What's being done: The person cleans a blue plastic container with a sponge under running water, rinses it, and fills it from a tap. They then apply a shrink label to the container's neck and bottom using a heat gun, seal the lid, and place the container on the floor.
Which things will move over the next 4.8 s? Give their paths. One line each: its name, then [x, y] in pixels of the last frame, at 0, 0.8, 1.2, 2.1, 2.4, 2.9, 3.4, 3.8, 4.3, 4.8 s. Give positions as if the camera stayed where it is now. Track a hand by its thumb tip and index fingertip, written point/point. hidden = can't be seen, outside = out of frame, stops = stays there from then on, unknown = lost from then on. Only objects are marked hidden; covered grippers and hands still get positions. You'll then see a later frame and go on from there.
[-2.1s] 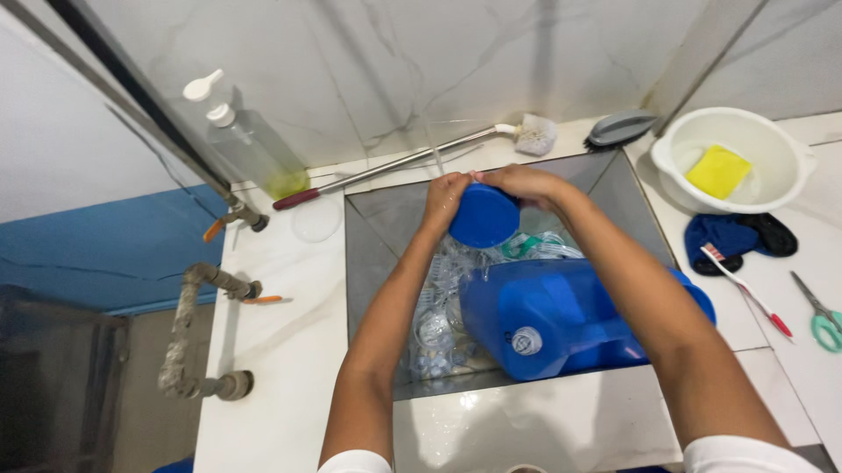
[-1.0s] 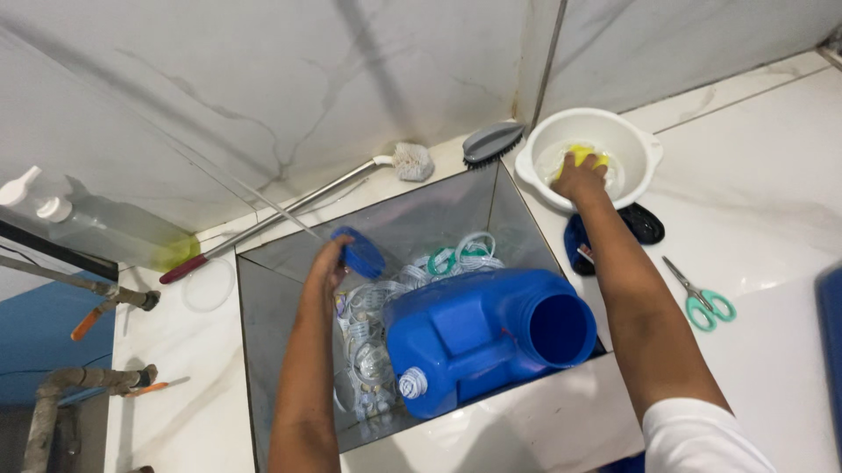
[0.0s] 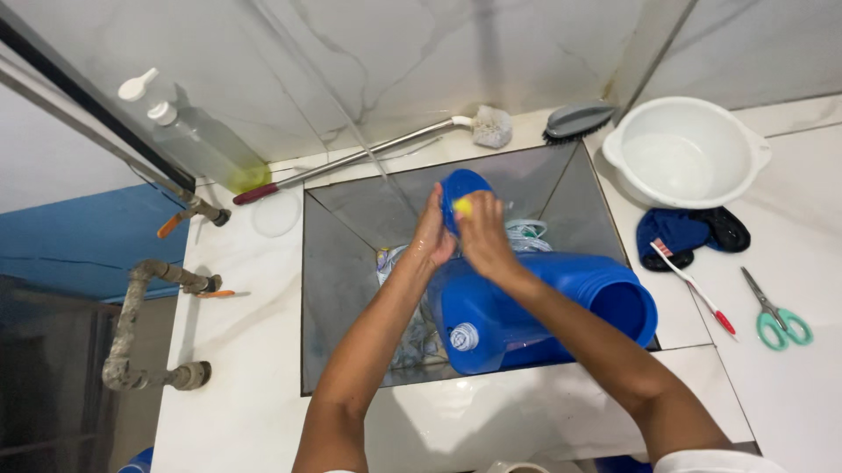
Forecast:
blue plastic water container: [539, 313] [539, 313] [539, 313] [538, 318] [519, 286] [488, 269] [448, 266] [440, 271] [420, 276] [418, 290]
round blue lid: [464, 200] [406, 239] [300, 286] [260, 336] stops
yellow sponge: [464, 206] [383, 254] [383, 208] [671, 161] [649, 176] [554, 173] [456, 171] [427, 213] [397, 316] [384, 261]
left hand: [442, 183]/[475, 188] [368, 218]/[382, 206] [265, 266]/[272, 260] [553, 336]/[534, 312] [530, 302]/[511, 281] [496, 256]/[469, 245] [427, 250]/[405, 256] [404, 243]/[393, 258] [350, 271]/[343, 286] [346, 282]/[342, 296]
right hand: [459, 203]/[463, 187] [395, 244]/[389, 230] [375, 191]/[365, 194] [645, 183]/[653, 157] [643, 173]/[650, 152] [481, 210]/[490, 206] [459, 176]/[461, 162] [430, 225]/[424, 219] [407, 327]/[394, 317] [397, 274]/[388, 267]

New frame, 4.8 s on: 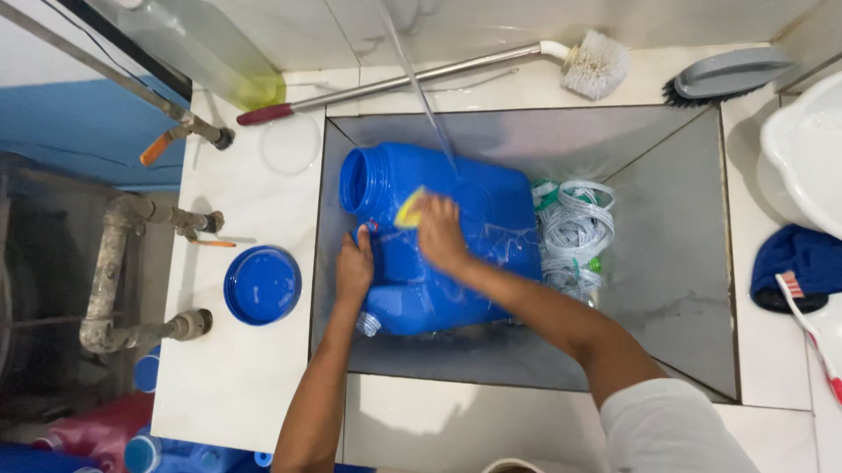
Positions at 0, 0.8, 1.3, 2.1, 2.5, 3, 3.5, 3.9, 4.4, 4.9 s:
blue plastic water container: [445, 240] [432, 249] [433, 253] [529, 240] [541, 223] [508, 260] [464, 264] [435, 261] stops
yellow sponge: [412, 208] [475, 225] [494, 248] [620, 171] [608, 194] [539, 176] [511, 170] [459, 200] [465, 189] [494, 231]
left hand: [364, 224]/[358, 236] [359, 236]/[349, 241] [358, 237]/[351, 246] [546, 246]/[520, 228] [567, 193]/[541, 130] [512, 220]/[488, 178] [413, 241]/[401, 221] [360, 221]/[360, 228] stops
right hand: [425, 223]/[415, 213] [475, 236]/[478, 215] [486, 245]/[483, 226] [620, 166]/[604, 171] [604, 167]/[576, 167] [541, 138]/[546, 155] [508, 169]/[504, 162] [454, 215]/[466, 189] [455, 203]/[464, 188] [484, 233]/[476, 213]

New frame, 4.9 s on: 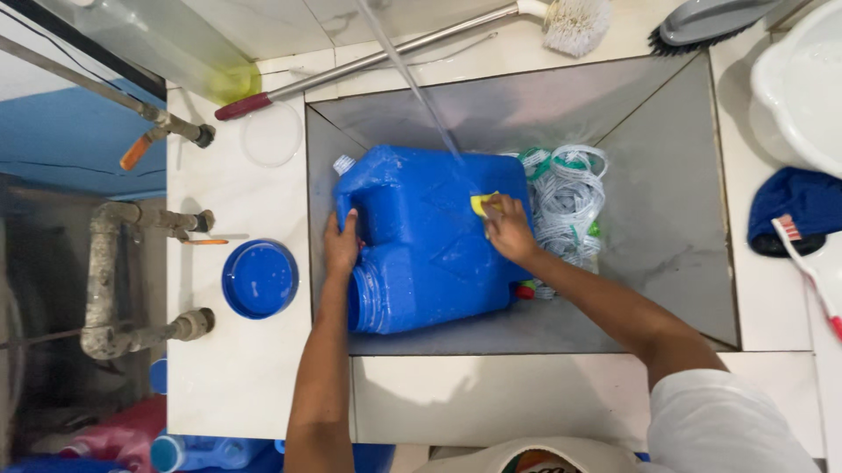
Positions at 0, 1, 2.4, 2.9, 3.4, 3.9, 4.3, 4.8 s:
blue plastic water container: [428, 239] [435, 232] [486, 198] [460, 213] [463, 208] [478, 196] [484, 197] [464, 209]
yellow sponge: [484, 204] [421, 221] [841, 90] stops
left hand: [354, 207]/[353, 212] [357, 197]/[355, 206] [466, 150]/[444, 137] [407, 186]/[401, 196] [419, 183]/[393, 171] [439, 141]/[427, 106] [458, 138]/[445, 102] [410, 177]/[393, 176]
right hand: [477, 208]/[468, 189] [425, 243]/[417, 223] [416, 61]/[413, 83] [418, 72]/[420, 85] [406, 60]/[400, 80] [407, 67]/[400, 91] [413, 79]/[406, 98] [412, 81]/[401, 98]

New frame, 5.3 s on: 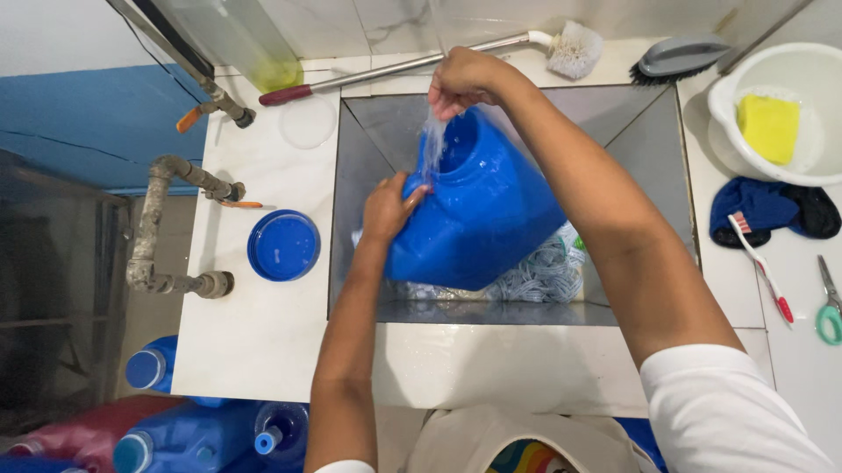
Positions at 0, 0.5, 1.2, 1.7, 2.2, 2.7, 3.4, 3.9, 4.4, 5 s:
blue plastic water container: [474, 208] [482, 209] [372, 81] [329, 54] [360, 90] [521, 120] [521, 108] [486, 205] [477, 192] [476, 203]
left hand: [431, 185]/[410, 170] [454, 158]/[452, 174] [316, 212]/[352, 198] [218, 231]/[256, 206] [209, 217]/[250, 196] [395, 2]/outside outside [458, 189]/[437, 170] [450, 160]/[430, 140] [463, 158]/[449, 151]
right hand: [426, 83]/[420, 101] [457, 177]/[437, 134] outside unknown

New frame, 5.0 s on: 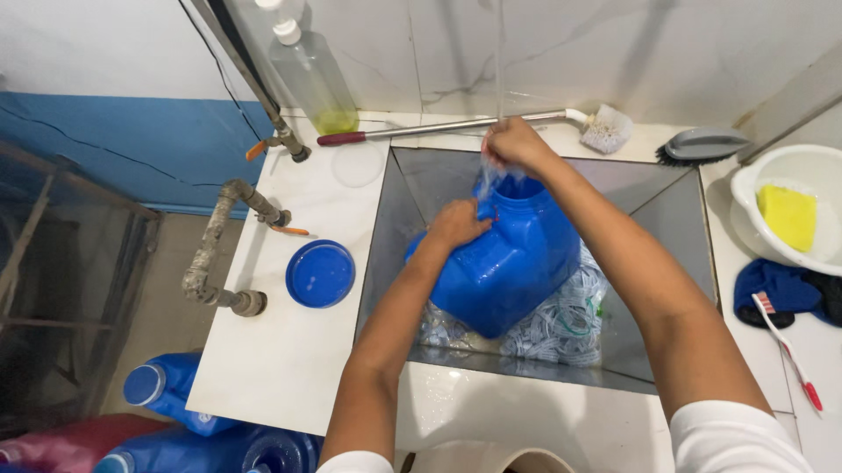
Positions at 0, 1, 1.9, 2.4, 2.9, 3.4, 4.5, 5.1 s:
blue plastic water container: [503, 256] [434, 186] [381, 134] [562, 148] [660, 201] [626, 202] [637, 212] [655, 229]
thin orange valve lever: [292, 231] [292, 231] hidden hidden [296, 215] [286, 209] [255, 213] [266, 221]
left hand: [495, 214]/[481, 206] [338, 278]/[365, 271] [216, 281]/[248, 256] [264, 107]/[301, 86] [280, 192]/[277, 175] [263, 181]/[260, 178] [264, 199]/[233, 180] [277, 204]/[249, 184]
right hand: [479, 141]/[473, 150] [447, 24]/outside unknown

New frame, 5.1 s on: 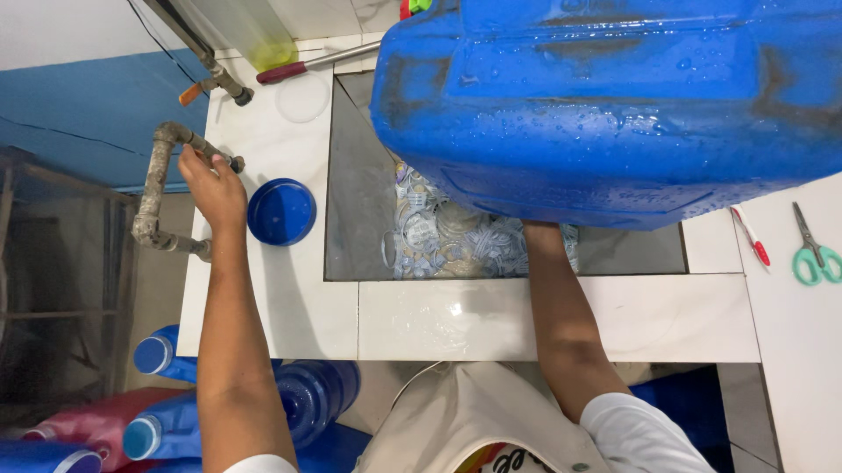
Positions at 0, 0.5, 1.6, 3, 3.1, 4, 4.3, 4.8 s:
blue plastic water container: [605, 112] [582, 80] [510, 126] outside outside outside outside outside
thin orange valve lever: [205, 158] [241, 174] hidden hidden hidden hidden hidden hidden
left hand: [220, 144]/[186, 128] [321, 84]/[288, 62] [424, 213]/[353, 161] outside outside outside outside outside
right hand: [534, 135]/[531, 120] [531, 106]/[525, 86] [643, 118]/[628, 90] unknown

